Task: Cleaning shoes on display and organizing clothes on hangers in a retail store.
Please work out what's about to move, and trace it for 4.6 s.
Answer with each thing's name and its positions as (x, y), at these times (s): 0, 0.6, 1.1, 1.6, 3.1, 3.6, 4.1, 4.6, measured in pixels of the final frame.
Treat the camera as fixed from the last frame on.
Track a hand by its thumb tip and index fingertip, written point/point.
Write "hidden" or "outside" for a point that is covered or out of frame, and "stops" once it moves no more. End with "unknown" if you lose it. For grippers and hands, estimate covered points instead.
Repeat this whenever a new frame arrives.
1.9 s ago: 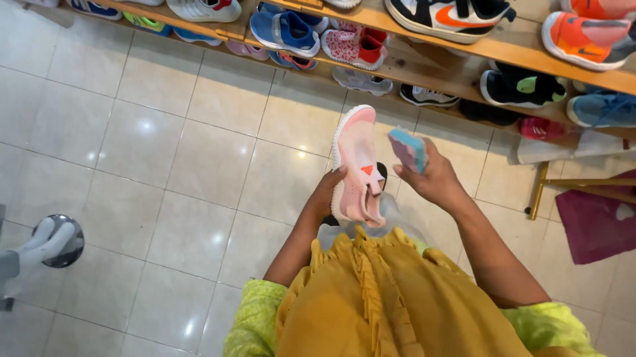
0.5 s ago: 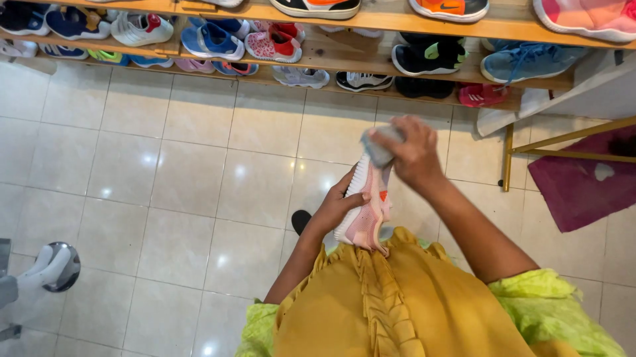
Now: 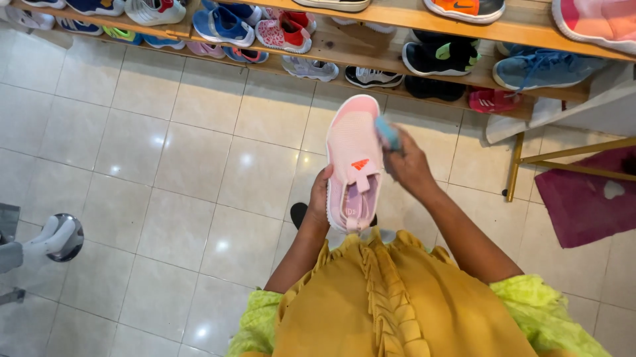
pink slip-on sneaker: (355, 164) (318, 158) (308, 158) (266, 142) (238, 165) (235, 176) (234, 177) (235, 187)
blue and grey sponge: (388, 134) (365, 190) (334, 162) (271, 188) (249, 130) (230, 157) (253, 132) (211, 153)
left hand: (328, 166)/(353, 159) (303, 155)/(324, 139) (288, 158)/(307, 141) (255, 144)/(245, 136) (246, 158)/(243, 133) (219, 172)/(253, 149) (216, 174)/(256, 150) (211, 180)/(257, 153)
right hand: (392, 154)/(390, 131) (373, 206)/(358, 188) (344, 188)/(344, 150) (285, 199)/(270, 172) (235, 150)/(253, 117) (255, 158)/(226, 135) (269, 145)/(236, 129) (238, 142)/(198, 127)

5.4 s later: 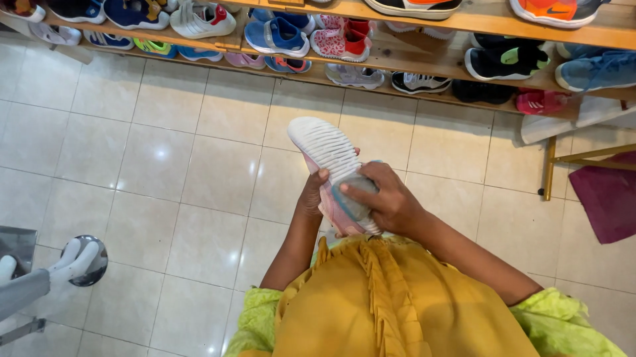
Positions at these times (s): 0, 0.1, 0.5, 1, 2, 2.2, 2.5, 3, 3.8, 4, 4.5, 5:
pink slip-on sneaker: (329, 171) (335, 174) (332, 161) (365, 147) (418, 83) (421, 77) (414, 68) (410, 53) (418, 48) stops
pink slip-on sneaker: (421, 29) (421, 29) (421, 29) hidden hidden hidden (467, 43) (497, 56) (450, 86) (402, 107) (395, 171) (406, 163)
blue and grey sponge: (355, 196) (372, 168) (388, 191) (434, 128) (460, 86) (465, 78) (472, 67) (524, 98) (480, 113) (437, 136) (393, 121) (419, 93)
left hand: (327, 172)/(347, 151) (325, 168)/(345, 147) (318, 152)/(338, 135) (350, 130)/(358, 133) (393, 88)/(397, 93) (399, 80)/(400, 88) (406, 63)/(388, 92) (404, 47)/(392, 78) (423, 105)/(431, 107) (384, 116)/(395, 112) (357, 170)/(394, 156) (383, 156)/(398, 148)
right hand: (375, 184)/(350, 172) (381, 175)/(357, 164) (396, 194)/(377, 181) (432, 141)/(443, 116) (443, 52)/(444, 35) (445, 61)/(447, 48) (468, 70)/(477, 56) (513, 98)/(529, 88) (466, 121)/(484, 111) (431, 144)/(440, 127) (396, 133)/(394, 94) (410, 113)/(415, 70)

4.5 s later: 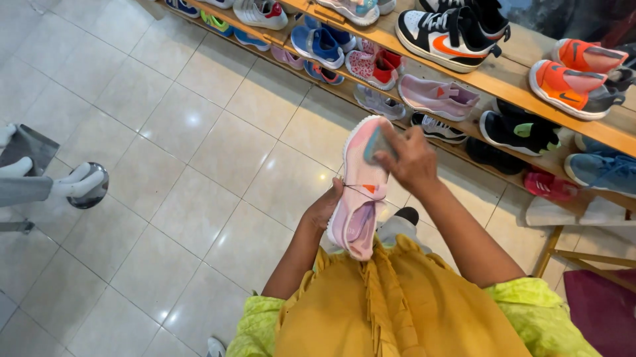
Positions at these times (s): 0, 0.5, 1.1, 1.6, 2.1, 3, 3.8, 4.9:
pink slip-on sneaker: (362, 188) (375, 186) (372, 190) (363, 174) (374, 159) (413, 149) (402, 169) (389, 218)
blue and grey sponge: (379, 145) (405, 126) (406, 112) (428, 133) (425, 197) (462, 185) (467, 175) (435, 175)
left hand: (331, 178)/(374, 180) (360, 175)/(381, 175) (371, 183)/(370, 171) (349, 171)/(376, 171) (344, 149)/(392, 151) (417, 157)/(391, 146) (373, 161)/(413, 156) (354, 200)/(363, 186)
right hand: (378, 157)/(388, 122) (393, 141)/(408, 103) (391, 125)/(401, 93) (429, 112)/(436, 98) (417, 209)/(415, 172) (461, 214)/(464, 179) (447, 187)/(460, 174) (405, 193)/(414, 164)

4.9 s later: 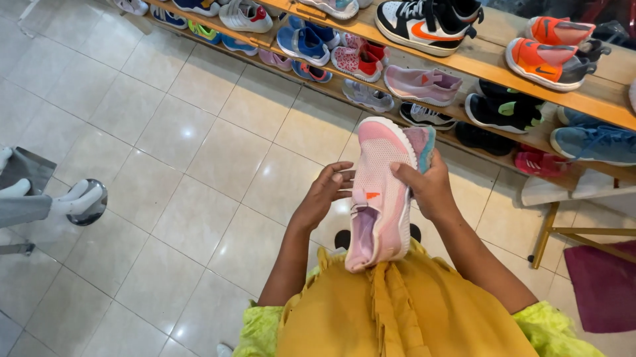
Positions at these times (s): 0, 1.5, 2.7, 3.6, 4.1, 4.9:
pink slip-on sneaker: (382, 193) (360, 202) (334, 177) (350, 177) (421, 156) (465, 150)
blue and grey sponge: (421, 148) (359, 170) (379, 179) (400, 196) (477, 165) (518, 169)
left hand: (348, 182)/(356, 168) (360, 212)/(370, 175) (316, 155)/(334, 152) (335, 142)/(350, 145) (404, 129)/(409, 133) (453, 136)/(447, 139)
right hand: (394, 167)/(401, 141) (373, 168)/(355, 149) (378, 186)/(361, 178) (406, 201)/(408, 171) (457, 186)/(465, 156) (499, 182)/(498, 176)

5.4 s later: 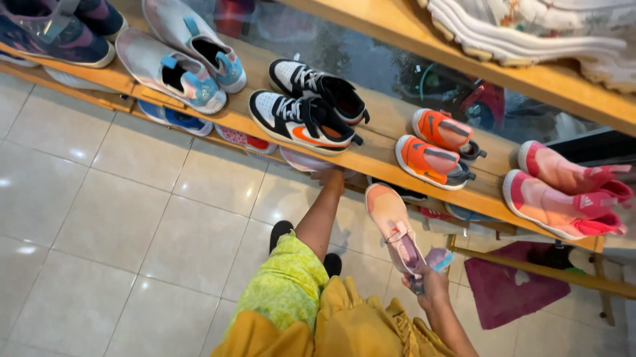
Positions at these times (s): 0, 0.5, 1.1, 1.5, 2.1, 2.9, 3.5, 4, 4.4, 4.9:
pink slip-on sneaker: (313, 163) (313, 187) (312, 196) (323, 163) (324, 166) stops
pink slip-on sneaker: (396, 230) (384, 216) (361, 182) hidden hidden hidden hidden hidden hidden (316, 252)
blue and grey sponge: (439, 260) (425, 243) hidden hidden hidden (456, 183) (421, 247) (386, 326) (343, 348) outside
orange toddler sneaker: (432, 163) (432, 163) (432, 163) (432, 163) (432, 163) (422, 171) (427, 197) (359, 284) outside outside
left hand: (336, 163)/(314, 178) (317, 192)/(296, 192) (320, 208)/(296, 198) (336, 161)/(317, 159) (338, 167)/(329, 164) (403, 184)/(390, 180) (389, 191)/(411, 187) (329, 269)/(362, 265) (282, 344)/(324, 339) outside
right hand: (417, 268)/(416, 264) (400, 250)/(406, 245) (365, 161)/(364, 162) (353, 147)/(353, 149) (353, 169)/(356, 171) (451, 202)/(460, 175) (428, 261)/(429, 235) (396, 327)/(382, 326) (351, 356)/outside outside

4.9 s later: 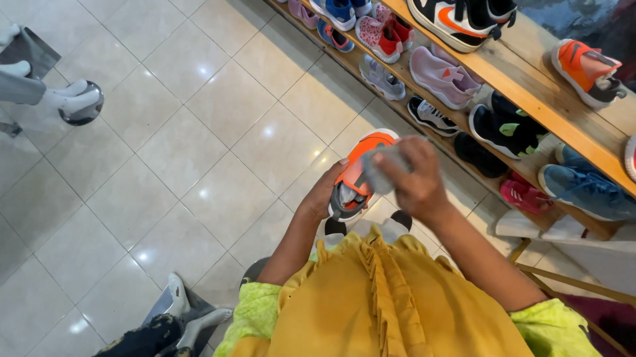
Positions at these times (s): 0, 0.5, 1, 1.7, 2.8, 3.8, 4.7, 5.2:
blue and grey sponge: (383, 169) (391, 138) (378, 147) (397, 122) (413, 142) (398, 140) (409, 163) (388, 168)
orange toddler sneaker: (359, 176) (350, 175) (350, 166) (370, 168) (356, 168) (361, 177) (375, 174) (362, 180)
left hand: (344, 161)/(365, 171) (346, 167)/(355, 163) (336, 157)/(352, 149) (352, 156)/(364, 144) (342, 158)/(367, 162) (343, 162)/(356, 156) (351, 165)/(362, 165) (370, 182)/(370, 162)
right hand: (409, 161)/(392, 144) (397, 156)/(375, 138) (393, 160)/(378, 134) (407, 138)/(390, 116) (412, 152)/(400, 137) (401, 151)/(386, 133) (408, 159)/(395, 149) (395, 169)/(392, 153)

